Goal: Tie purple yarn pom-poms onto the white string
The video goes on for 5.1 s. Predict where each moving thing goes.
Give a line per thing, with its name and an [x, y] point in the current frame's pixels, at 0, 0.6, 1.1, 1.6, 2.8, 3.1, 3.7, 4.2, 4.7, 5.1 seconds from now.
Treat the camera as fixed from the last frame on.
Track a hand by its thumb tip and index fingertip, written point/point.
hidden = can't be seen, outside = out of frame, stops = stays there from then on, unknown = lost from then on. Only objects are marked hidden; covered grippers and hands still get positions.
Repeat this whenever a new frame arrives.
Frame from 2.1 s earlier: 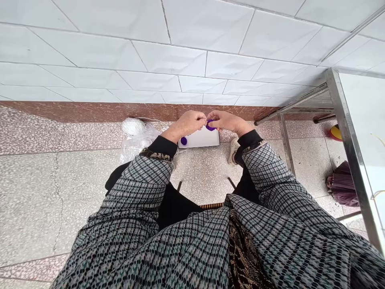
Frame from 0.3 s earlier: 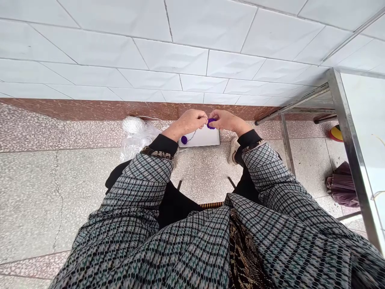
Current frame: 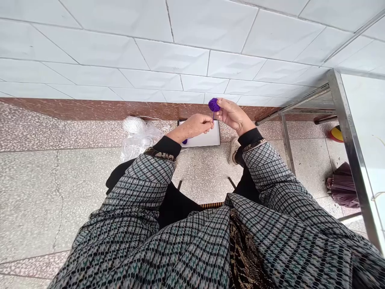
large purple yarn ball: [214, 105] [212, 115] [210, 118] [211, 117] [212, 112] [212, 110] [212, 115] [212, 121] [211, 114] [213, 111]
left hand: [211, 125]/[211, 130] [206, 121]/[207, 125] [206, 126]/[206, 129] [204, 118]/[204, 123] [207, 119]/[206, 125] [208, 121]/[207, 127] [206, 121]/[208, 126] [205, 124]/[205, 128] [208, 125]/[208, 130] [208, 127]/[208, 131]
right hand: [210, 98]/[215, 101] [207, 117]/[212, 113] [205, 116]/[209, 114] [206, 115]/[211, 112] [207, 109]/[211, 109] [205, 103]/[212, 107] [208, 117]/[211, 112] [207, 122]/[209, 117] [208, 111]/[211, 111] [207, 109]/[211, 107]

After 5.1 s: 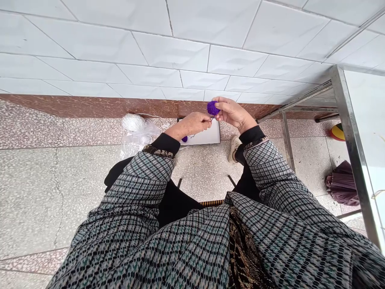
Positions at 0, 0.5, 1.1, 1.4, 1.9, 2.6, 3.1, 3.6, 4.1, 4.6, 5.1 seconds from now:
large purple yarn ball: [213, 108] [215, 110] [217, 103] [215, 116] [213, 111] [216, 107] [214, 125] [212, 111] [214, 119] [213, 115] [212, 123]
small purple yarn ball: [184, 139] [184, 139] [184, 139] [190, 140] [197, 140] stops
left hand: [208, 125]/[208, 129] [209, 121]/[208, 124] [210, 116]/[209, 120] [205, 119]/[206, 123] [210, 123]/[211, 128] [212, 125]/[212, 130] [204, 120]/[206, 124] [208, 123]/[208, 129] [204, 127]/[203, 131] [207, 118]/[206, 122] [203, 123]/[202, 127]
right hand: [207, 106]/[211, 105] [210, 111]/[214, 106] [212, 97]/[213, 99] [211, 118]/[213, 112] [207, 106]/[213, 105] [210, 101]/[217, 103] [211, 129]/[212, 121] [208, 109]/[211, 106] [208, 120]/[211, 116] [205, 112]/[212, 111] [207, 124]/[208, 121]

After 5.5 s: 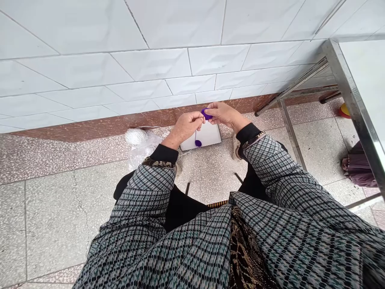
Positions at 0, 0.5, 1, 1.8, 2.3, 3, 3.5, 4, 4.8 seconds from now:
large purple yarn ball: [207, 114] [208, 122] [209, 122] [211, 121] [208, 127] [210, 130] [209, 117] [213, 133] [212, 126]
small purple yarn ball: [198, 143] [200, 135] [204, 144] stops
left hand: [201, 121]/[203, 125] [200, 125]/[200, 129] [205, 130]/[205, 134] [205, 130]/[205, 134] [205, 129]/[204, 134] [200, 128]/[200, 134] [207, 132]/[205, 139] [199, 127]/[200, 134] [203, 130]/[202, 136]
right hand: [201, 112]/[207, 110] [202, 122]/[203, 118] [203, 118]/[206, 119] [207, 124]/[210, 117] [204, 127]/[205, 122] [206, 133]/[207, 127] [203, 113]/[207, 111] [210, 137]/[209, 129] [204, 127]/[207, 120]

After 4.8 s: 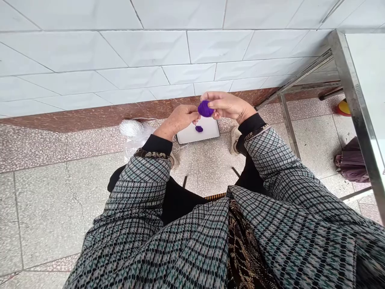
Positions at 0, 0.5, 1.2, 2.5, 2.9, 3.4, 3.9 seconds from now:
large purple yarn ball: [206, 108] [204, 102] [206, 111] [203, 98] [207, 114] [203, 105] [203, 99]
small purple yarn ball: [199, 128] [199, 128] [199, 128] [187, 135] [190, 135] [193, 138] [196, 138]
right hand: [198, 107]/[201, 103] [201, 104]/[204, 97] [201, 115]/[201, 107] [198, 89]/[201, 93] [203, 119]/[203, 111] [198, 97]/[200, 97] [196, 96]/[203, 95]

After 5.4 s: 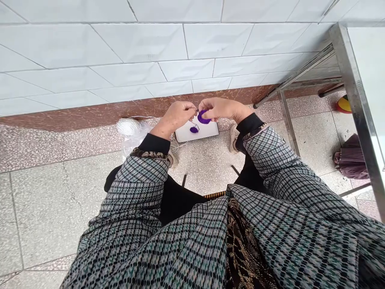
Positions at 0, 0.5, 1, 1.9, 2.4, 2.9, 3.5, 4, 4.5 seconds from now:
large purple yarn ball: [204, 116] [199, 93] [198, 113] [201, 123] [200, 102] [211, 92] [203, 99] [206, 123] [200, 107]
left hand: [195, 113]/[193, 118] [199, 112]/[199, 119] [188, 118]/[190, 123] [193, 122]/[193, 128] [202, 126]/[203, 130] [197, 122]/[199, 125] [203, 112]/[205, 118] [198, 122]/[197, 127] [198, 122]/[198, 127]
right hand: [201, 121]/[201, 112] [194, 87]/[196, 88] [196, 115]/[195, 109] [199, 127]/[197, 122] [196, 96]/[201, 97] [204, 80]/[209, 88] [198, 94]/[204, 95] [204, 127]/[203, 121] [196, 101]/[198, 101]

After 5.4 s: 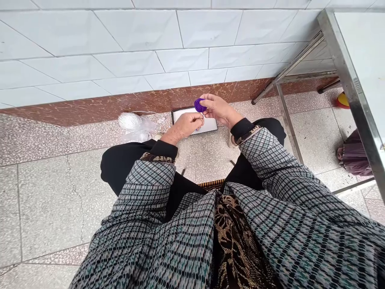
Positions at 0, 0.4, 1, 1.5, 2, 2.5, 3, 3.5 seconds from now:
large purple yarn ball: [200, 105] [202, 122] [200, 103] [203, 114] [204, 93] [218, 82] [209, 103] [206, 98]
left hand: [200, 122]/[200, 127] [194, 118]/[194, 124] [200, 122]/[200, 127] [197, 121]/[198, 127] [201, 119]/[201, 123] [196, 110]/[193, 116] [193, 120]/[200, 110] [205, 112]/[207, 119]
right hand: [195, 102]/[200, 100] [201, 126]/[199, 120] [197, 100]/[198, 101] [199, 117]/[200, 112] [200, 86]/[203, 90] [212, 73]/[214, 80] [200, 99]/[204, 99] [200, 90]/[204, 94]

